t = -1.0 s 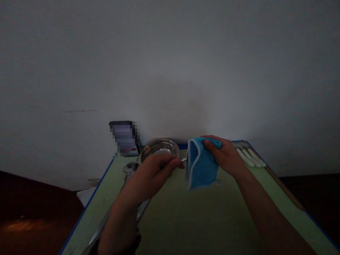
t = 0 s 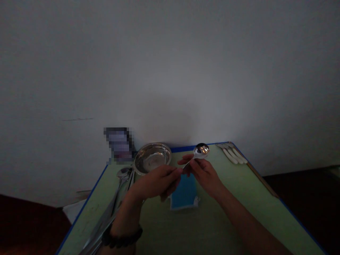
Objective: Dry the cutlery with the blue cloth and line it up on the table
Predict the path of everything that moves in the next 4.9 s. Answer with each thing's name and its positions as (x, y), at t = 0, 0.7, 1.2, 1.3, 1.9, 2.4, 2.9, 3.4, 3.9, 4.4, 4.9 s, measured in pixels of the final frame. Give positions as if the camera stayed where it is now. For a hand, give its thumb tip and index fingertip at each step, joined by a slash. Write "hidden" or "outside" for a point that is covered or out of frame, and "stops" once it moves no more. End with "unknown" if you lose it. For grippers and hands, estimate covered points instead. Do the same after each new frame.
long steel spoon: (189, 163) (188, 172) (215, 161) (220, 158) (220, 159) (222, 159) (223, 159) stops
left hand: (183, 170)/(177, 188) (177, 170)/(181, 169) (195, 164)/(193, 160) (199, 168)/(198, 167) (198, 170)/(199, 173) stops
right hand: (190, 161)/(183, 159) (183, 175)/(181, 182) (218, 165)/(215, 168) (224, 162)/(220, 159) (223, 166)/(220, 159) (226, 164)/(223, 159) (227, 162)/(227, 163) (225, 162)/(226, 161) (233, 167)/(236, 166) (232, 168)/(236, 173) (232, 168)/(236, 173)

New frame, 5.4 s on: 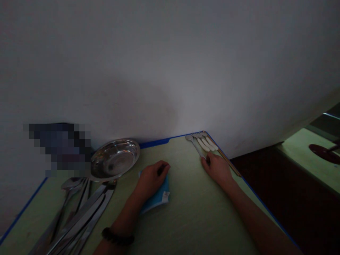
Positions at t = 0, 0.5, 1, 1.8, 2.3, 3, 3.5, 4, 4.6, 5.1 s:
blue cloth with white trim: (157, 193) (157, 193) (157, 193) (157, 193) (157, 193) (157, 193) (148, 188) (160, 180) (166, 149) (167, 147)
long steel spoon: (61, 209) (61, 209) (61, 209) (50, 229) (37, 225) (35, 236) (113, 170) (118, 153) (128, 148) (136, 152)
left hand: (168, 167)/(170, 169) (168, 167)/(169, 169) (133, 191)/(127, 195) (64, 208)/(63, 207) (56, 202)/(49, 214) (60, 206)/(53, 217) (116, 156)/(124, 157) (126, 152)/(131, 150) (134, 149)/(137, 157) (141, 151)/(144, 160)
right hand: (204, 158)/(207, 161) (204, 157)/(208, 159) (158, 177)/(157, 175) (150, 175)/(151, 173) (151, 175)/(151, 173) (151, 175)/(151, 174) (143, 190)/(148, 169) (166, 170)/(159, 170) (164, 131)/(164, 132) (154, 140)/(160, 136)

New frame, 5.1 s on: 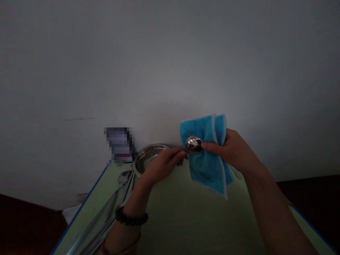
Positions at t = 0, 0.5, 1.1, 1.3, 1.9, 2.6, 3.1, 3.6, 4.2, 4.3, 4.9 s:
blue cloth with white trim: (206, 153) (205, 154) (207, 152) (204, 150) (205, 149) (216, 141) (203, 145) (195, 149) (186, 155) (188, 151) (193, 162)
long steel spoon: (180, 154) (179, 153) (181, 153) (179, 152) (182, 150) (181, 151) (178, 151) (181, 151) (175, 173) (172, 177) (174, 142)
left hand: (185, 154)/(185, 163) (183, 153)/(183, 158) (184, 155)/(186, 157) (183, 155)/(186, 157) (184, 154)/(183, 150) (177, 154)/(178, 159) (175, 153)/(177, 156) (181, 154)/(181, 162) (186, 158)/(185, 164) (183, 157)/(183, 158) (166, 134)/(164, 132)
right hand: (202, 144)/(204, 141) (203, 145)/(203, 144) (215, 131)/(207, 136) (223, 122)/(201, 135) (204, 140)/(201, 133) (218, 131)/(216, 131) (214, 130)/(201, 138) (198, 139)/(196, 140) (186, 143)/(187, 149) (192, 138)/(193, 145) (187, 153)/(184, 154)

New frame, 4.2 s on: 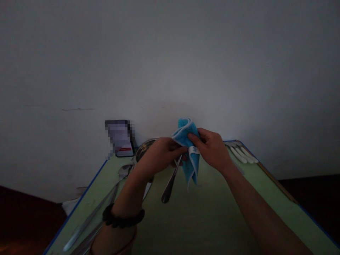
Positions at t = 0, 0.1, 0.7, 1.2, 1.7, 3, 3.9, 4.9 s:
blue cloth with white trim: (189, 147) (191, 143) (196, 155) (219, 156) (222, 163) (214, 166) (216, 166) (215, 161)
long steel spoon: (177, 166) (173, 169) (177, 134) (194, 135) (193, 140) (189, 138) (194, 149) (196, 148)
left hand: (188, 150)/(187, 156) (186, 150)/(185, 151) (168, 126)/(166, 123) (186, 151)/(186, 143) (191, 147)/(193, 154) (186, 139)/(180, 140) (180, 161)/(181, 156) (184, 156)/(184, 155)
right hand: (189, 135)/(190, 142) (196, 130)/(196, 137) (190, 145)/(187, 147) (206, 143)/(210, 148) (202, 145)/(209, 152) (201, 150)/(200, 154) (202, 157)/(205, 160) (201, 155)/(204, 158)

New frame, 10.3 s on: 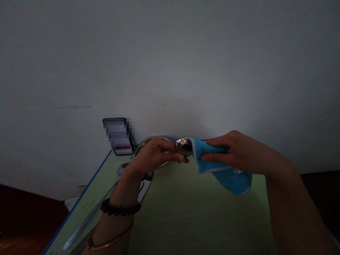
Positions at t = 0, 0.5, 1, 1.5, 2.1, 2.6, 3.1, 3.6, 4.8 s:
blue cloth with white trim: (221, 166) (223, 169) (225, 171) (225, 167) (221, 166) (218, 168) (216, 169) (214, 169) (217, 164)
left hand: (184, 160)/(188, 159) (184, 160)/(187, 159) (186, 161)/(187, 160) (176, 159)/(180, 158) (178, 156)/(179, 157) (184, 162)/(185, 163) (184, 164)/(187, 165) (181, 160)/(184, 164) (187, 160)/(186, 171)
right hand: (204, 159)/(204, 160) (202, 159)/(207, 162) (202, 158)/(207, 161) (210, 158)/(211, 160) (207, 156)/(207, 158) (201, 160)/(205, 163) (199, 161)/(206, 163) (197, 159)/(204, 162) (202, 157)/(201, 159)

